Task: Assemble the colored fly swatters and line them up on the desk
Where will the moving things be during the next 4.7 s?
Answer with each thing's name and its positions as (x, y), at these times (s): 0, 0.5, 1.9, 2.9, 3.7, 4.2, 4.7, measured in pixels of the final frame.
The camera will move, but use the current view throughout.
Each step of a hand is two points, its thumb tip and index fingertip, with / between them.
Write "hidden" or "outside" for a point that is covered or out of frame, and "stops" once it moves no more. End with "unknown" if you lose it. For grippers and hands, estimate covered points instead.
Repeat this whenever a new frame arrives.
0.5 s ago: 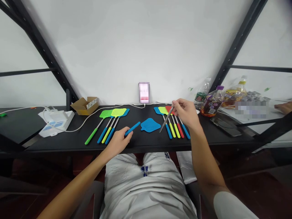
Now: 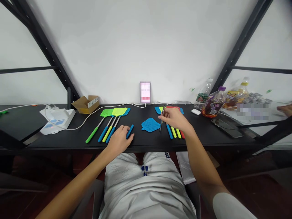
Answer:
blue handle grip: (130, 131) (136, 131) (142, 133) (139, 129) (140, 129) (140, 129) (129, 131)
metal rod of blue swatter: (162, 119) (162, 115) (154, 114) (145, 113) (146, 114) (146, 114) (121, 112)
left hand: (132, 134)/(130, 132) (131, 133)/(135, 132) (138, 137)/(142, 135) (138, 135)/(140, 134) (138, 135)/(140, 134) (138, 135)/(140, 134) (133, 133)/(131, 125)
right hand: (159, 117)/(164, 119) (158, 121)/(159, 123) (147, 125)/(147, 125) (154, 117)/(156, 97) (151, 121)/(149, 103) (153, 118)/(151, 104) (149, 135)/(148, 122)

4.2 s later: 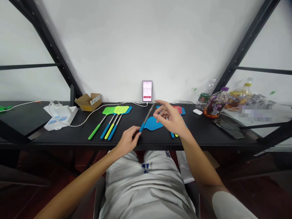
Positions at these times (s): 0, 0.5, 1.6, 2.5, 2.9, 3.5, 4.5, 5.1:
blue swatter head: (152, 124) (150, 124) (156, 127) (166, 117) (168, 116) (176, 120) (171, 122) (169, 121)
blue handle grip: (142, 127) (131, 129) hidden hidden hidden (137, 138) hidden hidden
metal rod of blue swatter: (149, 113) (124, 110) (136, 116) (145, 120) (146, 121) (152, 131) (150, 134) (148, 132)
left hand: (140, 133)/(142, 132) (135, 131)/(133, 122) (135, 125)/(134, 130) (140, 129)/(138, 136) (140, 131)/(139, 137) (144, 139)/(142, 144) (144, 140)/(139, 147) (142, 139)/(138, 145)
right hand: (156, 116)/(154, 102) (151, 134)/(150, 121) (161, 126)/(159, 123) (170, 109)/(166, 105) (171, 109)/(168, 105) (172, 111)/(172, 107) (166, 116)/(166, 112) (165, 112)/(164, 107)

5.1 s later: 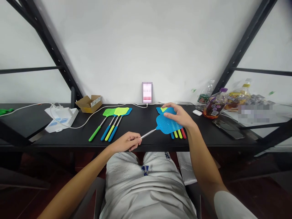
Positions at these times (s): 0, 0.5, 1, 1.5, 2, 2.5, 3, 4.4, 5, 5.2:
blue swatter head: (168, 122) (158, 103) (173, 100) (182, 97) (183, 98) (169, 101) (167, 88) (169, 109) stops
blue handle grip: hidden (130, 144) (139, 131) (140, 131) (139, 129) (139, 130) (154, 127) (178, 132) stops
metal rod of blue swatter: (148, 133) (143, 123) (151, 119) (154, 117) (153, 117) (149, 119) (161, 106) (172, 119) stops
left hand: (143, 140)/(139, 146) (139, 131)/(140, 137) (141, 132)/(141, 138) (141, 133)/(141, 138) (140, 132)/(142, 137) (140, 132)/(143, 135) (140, 133)/(143, 137) (141, 135)/(142, 138) (119, 127)/(115, 126) (119, 126)/(115, 127)
right hand: (165, 113)/(163, 108) (151, 121)/(148, 120) (158, 108)/(156, 113) (165, 105)/(163, 110) (165, 105)/(162, 110) (149, 117)/(148, 118) (156, 110)/(158, 115) (175, 120)/(177, 123) (174, 116)/(177, 120) (174, 115)/(177, 121)

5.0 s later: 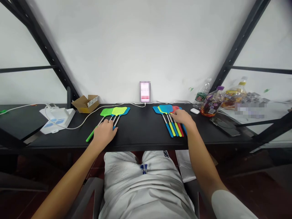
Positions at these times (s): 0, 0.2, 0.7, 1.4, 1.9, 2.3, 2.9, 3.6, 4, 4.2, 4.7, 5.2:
yellow-green swatter head: (119, 111) (119, 111) (119, 111) (154, 111) (159, 118) (153, 124) (151, 126) (150, 126) (149, 125) (148, 124) (150, 125) (150, 123)
yellow-green handle grip: hidden hidden hidden hidden (133, 141) (118, 166) (113, 163) stops
metal rod of yellow-green swatter: (114, 119) (114, 119) (113, 120) (139, 124) (142, 132) (139, 140) (136, 140) stops
left hand: (116, 127)/(113, 126) (117, 126)/(113, 127) (111, 125)/(110, 124) (129, 131)/(132, 129) (137, 139)/(139, 136) (144, 140)/(142, 142) (141, 138)/(140, 143) (140, 138)/(139, 143) (141, 138)/(138, 143) (140, 138)/(138, 142) (140, 137)/(137, 143) (141, 134)/(136, 143)
right hand: (172, 115)/(175, 119) (171, 114)/(175, 120) (170, 115)/(174, 121) (168, 103)/(165, 114) (163, 113)/(163, 114) (156, 118)/(156, 118) (154, 121)/(155, 121) (154, 120)/(154, 120) (153, 117)/(154, 120) (154, 114)/(155, 120) (154, 114)/(155, 119) (156, 119)/(155, 117)

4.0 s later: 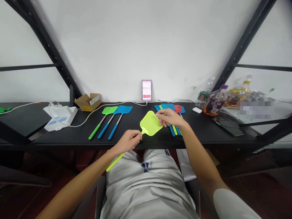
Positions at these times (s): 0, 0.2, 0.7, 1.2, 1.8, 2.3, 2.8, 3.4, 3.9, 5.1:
yellow-green swatter head: (151, 123) (150, 122) (152, 124) (152, 121) (151, 120) (155, 116) (154, 118) stops
yellow-green handle grip: (115, 162) (115, 162) (115, 162) (115, 161) (115, 161) (116, 161) (116, 161) (133, 154) (136, 147) (154, 124)
metal rod of yellow-green swatter: (138, 137) (138, 137) (138, 137) (138, 136) (138, 135) (138, 135) (138, 135) (128, 133) (123, 130) (125, 126)
left hand: (142, 136)/(140, 141) (142, 136)/(140, 141) (142, 135)/(139, 141) (143, 133)/(138, 141) (143, 132)/(138, 142) (143, 130)/(138, 142) (143, 130)/(139, 142) (127, 121)/(131, 127) (117, 122)/(124, 125) (133, 123)/(128, 133)
right hand: (155, 115)/(155, 119) (156, 112)/(156, 118) (156, 112)/(157, 118) (158, 118)/(157, 116) (158, 116)/(158, 114) (161, 113)/(161, 112) (158, 113)/(159, 110) (135, 141)/(143, 146) (139, 151)/(143, 151) (160, 127)/(161, 129)

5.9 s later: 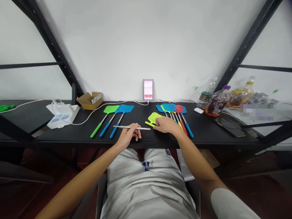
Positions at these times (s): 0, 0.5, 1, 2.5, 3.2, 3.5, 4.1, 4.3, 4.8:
yellow-green swatter head: (155, 117) (155, 117) (155, 117) (154, 117) (152, 127) (153, 117) (162, 109) (162, 109) (163, 111)
yellow-green handle grip: (151, 125) (151, 124) (151, 127) (130, 142) (128, 145) (127, 146) (126, 147) (126, 148) (123, 148)
metal rod of yellow-green swatter: (131, 127) (133, 129) (126, 124) (130, 118) (134, 118) (140, 119) (145, 121) (146, 122) (147, 126)
left hand: (139, 125)/(142, 130) (140, 126)/(138, 132) (130, 117)/(132, 123) (138, 122)/(136, 129) (139, 124)/(137, 131) (140, 124)/(139, 133) (143, 128)/(138, 138) (143, 128)/(138, 139) (145, 131)/(137, 141)
right hand: (155, 127)/(158, 127) (154, 126)/(157, 125) (155, 129)/(156, 130) (151, 120)/(153, 117) (148, 136)/(154, 123) (151, 118)/(156, 114) (161, 108)/(164, 106) (160, 108)/(163, 106) (161, 111)/(162, 106)

